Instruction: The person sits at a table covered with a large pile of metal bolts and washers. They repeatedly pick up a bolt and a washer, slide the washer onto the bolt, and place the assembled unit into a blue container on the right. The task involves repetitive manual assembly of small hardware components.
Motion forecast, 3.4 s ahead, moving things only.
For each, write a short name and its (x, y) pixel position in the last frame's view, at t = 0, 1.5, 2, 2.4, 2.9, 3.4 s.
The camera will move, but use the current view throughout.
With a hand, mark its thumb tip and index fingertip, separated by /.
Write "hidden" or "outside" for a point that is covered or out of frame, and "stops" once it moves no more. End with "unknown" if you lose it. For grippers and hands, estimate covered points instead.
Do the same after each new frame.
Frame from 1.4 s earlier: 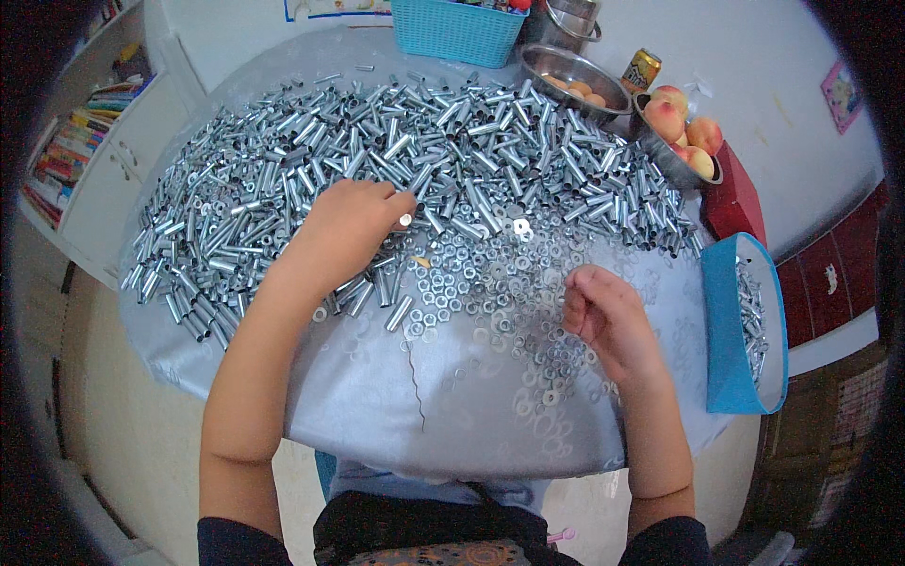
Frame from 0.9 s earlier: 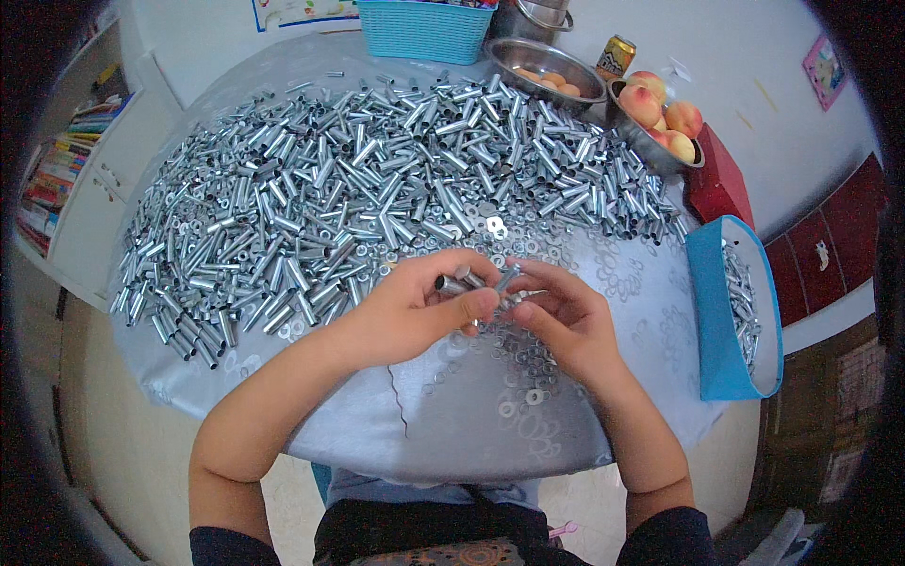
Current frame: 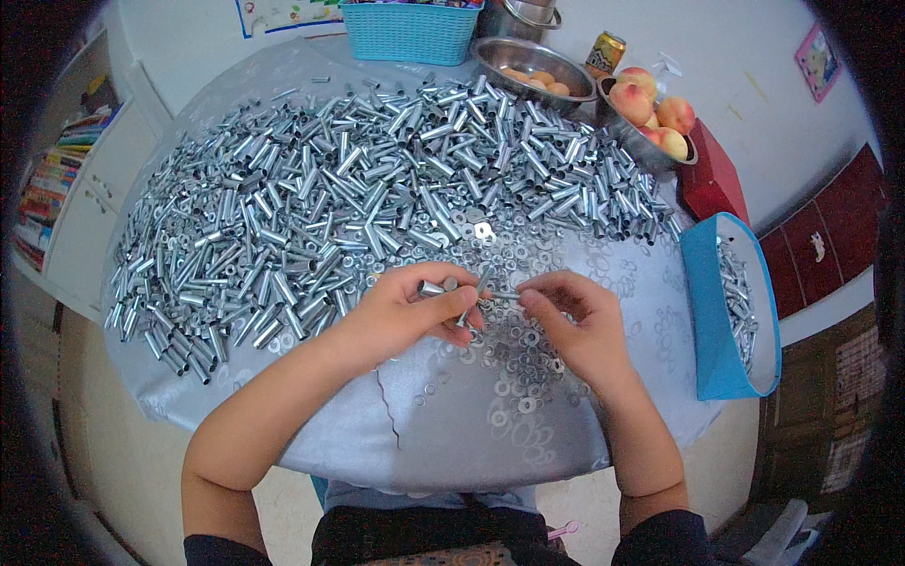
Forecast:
metal sleeve tube: (430, 289) (429, 300) (445, 324) (419, 286) (422, 293) (430, 295)
steel bolt: (457, 291) (452, 306) (473, 332) (477, 304) (475, 309) (481, 313)
steel bolt: (484, 282) (485, 291) (508, 306) (544, 299) (544, 284) hidden
left hand: (470, 295)/(479, 293) (471, 309)/(479, 309) (488, 332)/(498, 322) (463, 279)/(488, 293) (469, 288)/(488, 299) (474, 294)/(489, 305)
right hand: (529, 298)/(526, 290) (546, 268)/(541, 247) (504, 319)/(495, 303) (546, 278)/(525, 274) (563, 263)/(533, 262) (556, 277)/(543, 249)

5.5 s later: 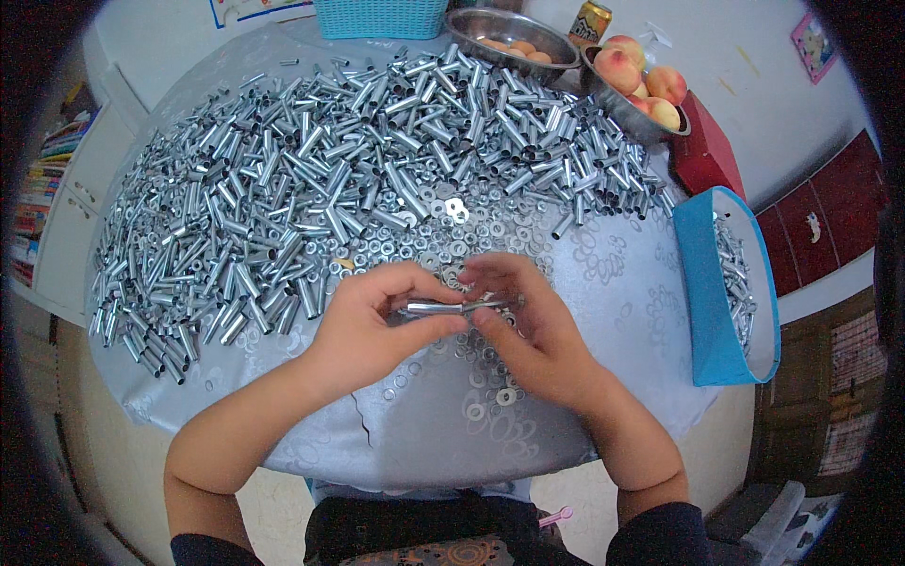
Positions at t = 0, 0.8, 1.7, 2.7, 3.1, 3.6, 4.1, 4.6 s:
metal sleeve tube: (433, 307) (445, 329) (402, 311) (430, 325) (423, 313) (420, 308) (439, 327) hidden
steel bolt: (489, 304) hidden (393, 335) (438, 346) (437, 331) hidden hidden hidden
flat metal washer: hidden hidden hidden (442, 347) (442, 334) (437, 333) (454, 323) (455, 303)
left hand: (457, 330)/(454, 303) (468, 336)/(468, 306) (419, 264)/(430, 284) (438, 276)/(431, 296) (419, 256)/(398, 287) (410, 249)/(399, 289) (433, 273)/(446, 342) (445, 295)/(428, 349)
right hand: (482, 315)/(473, 271) (497, 404)/(468, 251) (519, 295)/(514, 276) (456, 353)/(454, 337) (458, 342)/(451, 324) (455, 353)/(445, 324) (465, 344)/(456, 300) (469, 337)/(452, 291)

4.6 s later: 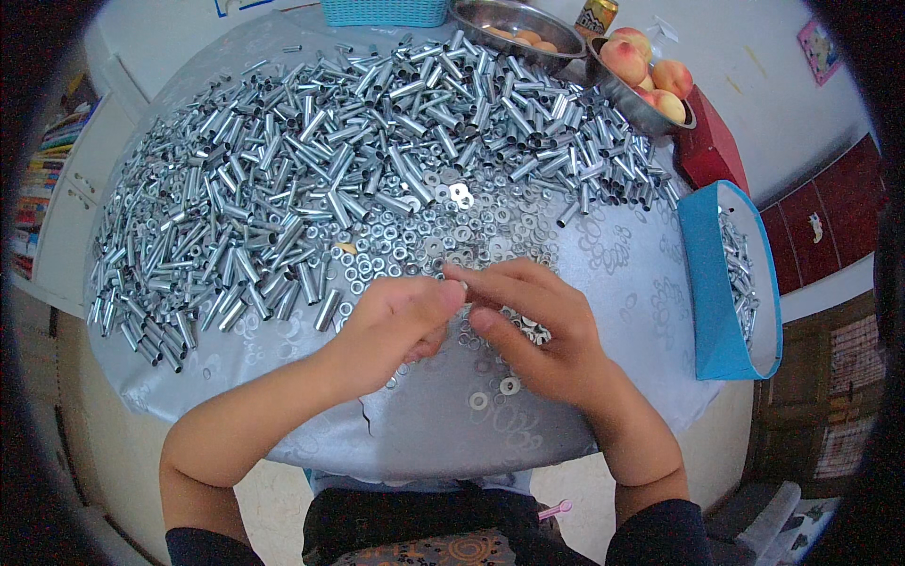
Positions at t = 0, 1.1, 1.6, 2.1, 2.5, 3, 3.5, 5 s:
metal sleeve tube: hidden (435, 280) (452, 301) (455, 310) (450, 314) (435, 307) (418, 279) (468, 312)
flat metal washer: (462, 289) hidden (467, 300) (468, 305) (466, 310) (443, 307) (440, 266) (484, 311)
left hand: (452, 279)/(433, 336) (423, 273)/(413, 307) (440, 295)/(426, 323) (446, 301)/(434, 334) (442, 294)/(417, 335) (424, 277)/(417, 331) (418, 258)/(398, 308) (456, 276)/(437, 342)
right hand: (476, 324)/(460, 276) (475, 315)/(472, 290) (491, 313)/(481, 279) (483, 328)/(476, 285) (483, 325)/(474, 293) (470, 349)/(456, 280) (469, 325)/(458, 298) (486, 329)/(484, 280)

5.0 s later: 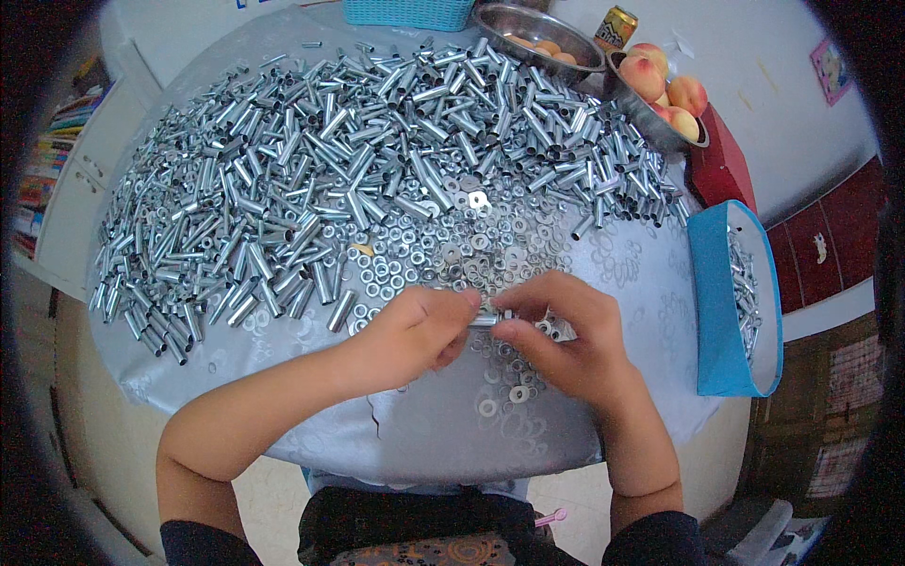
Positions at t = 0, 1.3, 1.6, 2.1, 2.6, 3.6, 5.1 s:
left hand: (472, 284)/(450, 348) (478, 296)/(451, 354) (476, 296)/(449, 354) (477, 301)/(452, 354) (479, 302)/(452, 353) (474, 317)/(441, 345) (416, 240)/(412, 217)
right hand: (500, 338)/(502, 289) (502, 351)/(514, 314) (504, 350)/(518, 324) (501, 347)/(511, 327) (500, 336)/(515, 330) (495, 320)/(506, 355) (637, 206)/(634, 226)

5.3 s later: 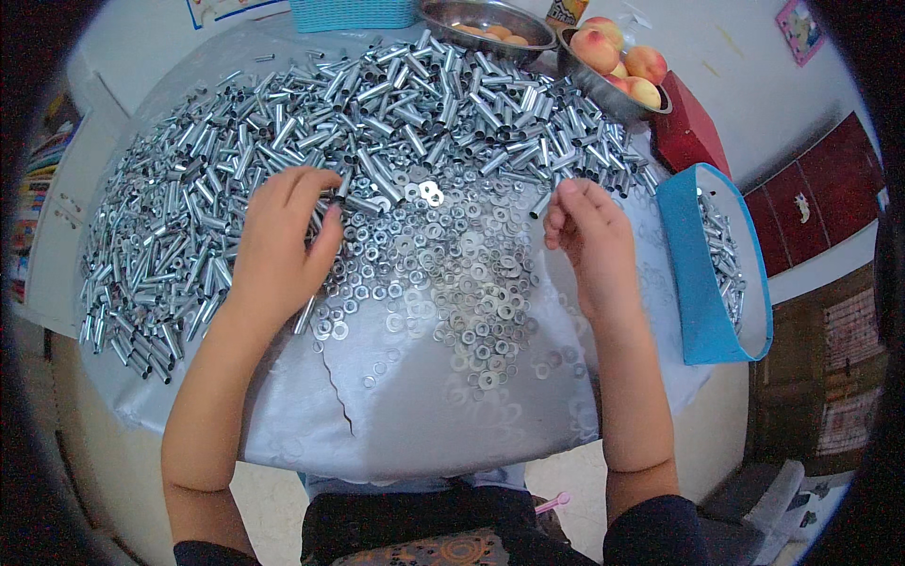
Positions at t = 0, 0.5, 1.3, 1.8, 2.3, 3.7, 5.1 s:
metal sleeve tube: hidden hidden hidden hidden hidden (289, 184) (405, 281)
steel bolt: hidden hidden hidden hidden hidden (301, 167) (456, 264)
left hand: (329, 216)/(333, 183) (305, 226)/(319, 170) (320, 236)/(322, 211) (316, 235)/(324, 203) (313, 230)/(324, 198) (332, 181)/(325, 159) (398, 288)/(413, 256)
right hand: (565, 186)/(555, 201) (509, 235)/(517, 230) (489, 256)/(499, 254) (500, 250)/(509, 245) (484, 262)/(491, 256) (464, 280)/(467, 264) (481, 263)/(483, 248)

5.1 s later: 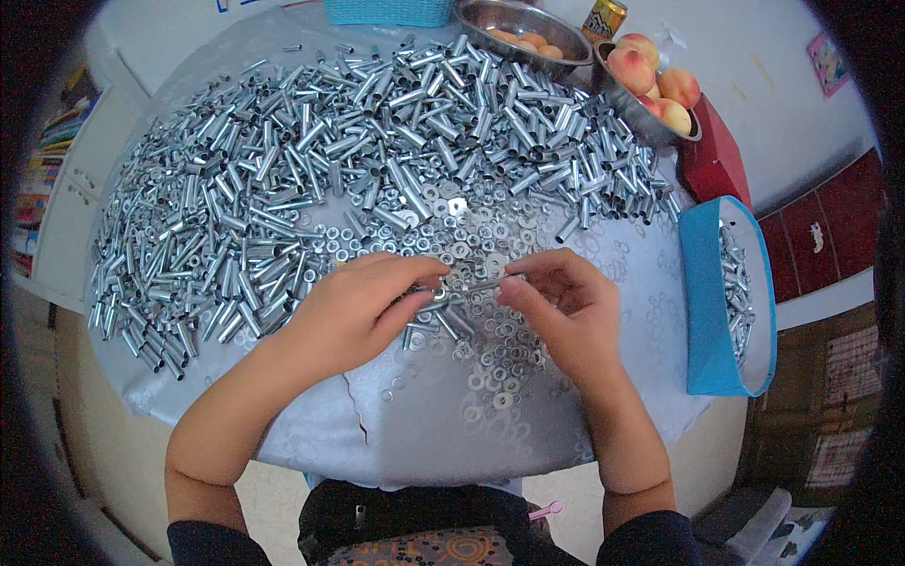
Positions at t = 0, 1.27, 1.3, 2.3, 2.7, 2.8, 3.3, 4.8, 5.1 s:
metal sleeve tube: (428, 300) (419, 326) (420, 325) (459, 316) (450, 297) (451, 295) (435, 281) (443, 301) (445, 303)
steel bolt: (481, 287) (477, 315) (478, 313) (470, 330) hidden hidden hidden (452, 326) (457, 328)
left hand: (421, 306)/(439, 275) (427, 341)/(438, 282) (428, 342)/(439, 283) (454, 335)/(450, 288) (453, 317)/(464, 287) (449, 314)/(460, 287) (433, 286)/(438, 261) (434, 283)/(434, 264) (435, 286)/(435, 275)
right hand: (506, 290)/(509, 273) (478, 328)/(470, 303) (479, 327)/(471, 304) (486, 344)/(494, 256) (515, 310)/(505, 280) (508, 322)/(495, 295) (507, 318)/(507, 297) (463, 354)/(467, 337) (465, 347)/(481, 322)

